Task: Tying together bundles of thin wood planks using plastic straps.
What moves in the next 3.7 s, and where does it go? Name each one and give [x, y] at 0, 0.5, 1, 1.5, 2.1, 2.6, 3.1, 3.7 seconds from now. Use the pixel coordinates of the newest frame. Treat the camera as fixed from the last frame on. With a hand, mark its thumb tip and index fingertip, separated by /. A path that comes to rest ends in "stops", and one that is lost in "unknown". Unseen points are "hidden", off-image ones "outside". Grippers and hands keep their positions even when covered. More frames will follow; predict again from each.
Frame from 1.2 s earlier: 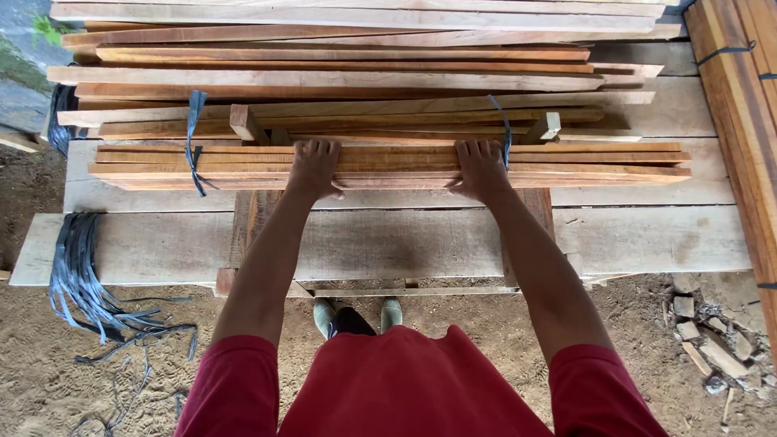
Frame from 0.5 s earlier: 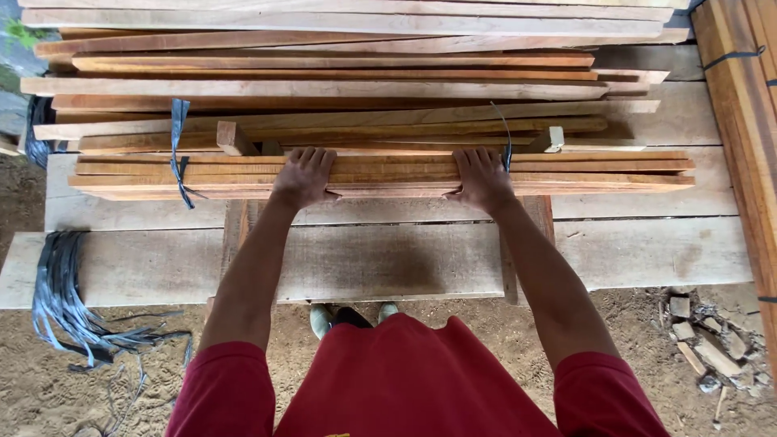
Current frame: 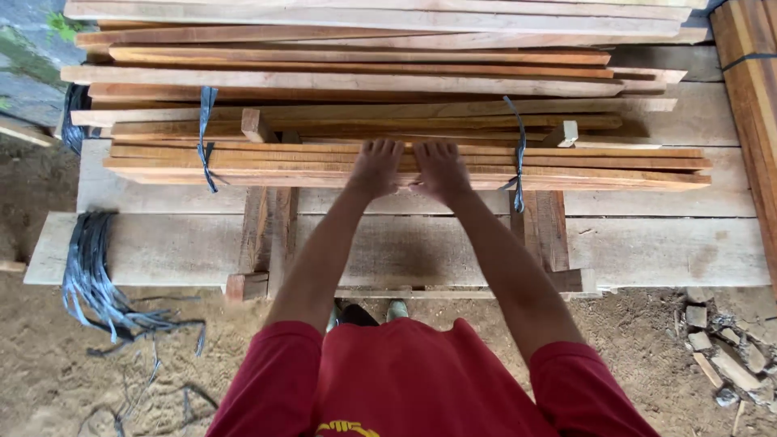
strapped bundle of thin wood planks: [407, 165] [398, 164] [394, 165] [392, 162] [396, 188] [398, 198] [410, 190] [406, 179]
left hand: [392, 187]/[398, 148] [326, 185]/[330, 143] [315, 189]/[310, 148] [314, 187]/[316, 139] [314, 207]/[311, 171] [316, 222]/[315, 179] [320, 204]/[328, 168] [338, 220]/[325, 167]
right hand: [414, 186]/[417, 149] [468, 189]/[470, 146] [460, 191]/[468, 149] [460, 187]/[461, 135] [469, 209]/[471, 172] [472, 222]/[466, 176] [477, 208]/[483, 165] [455, 221]/[468, 163]

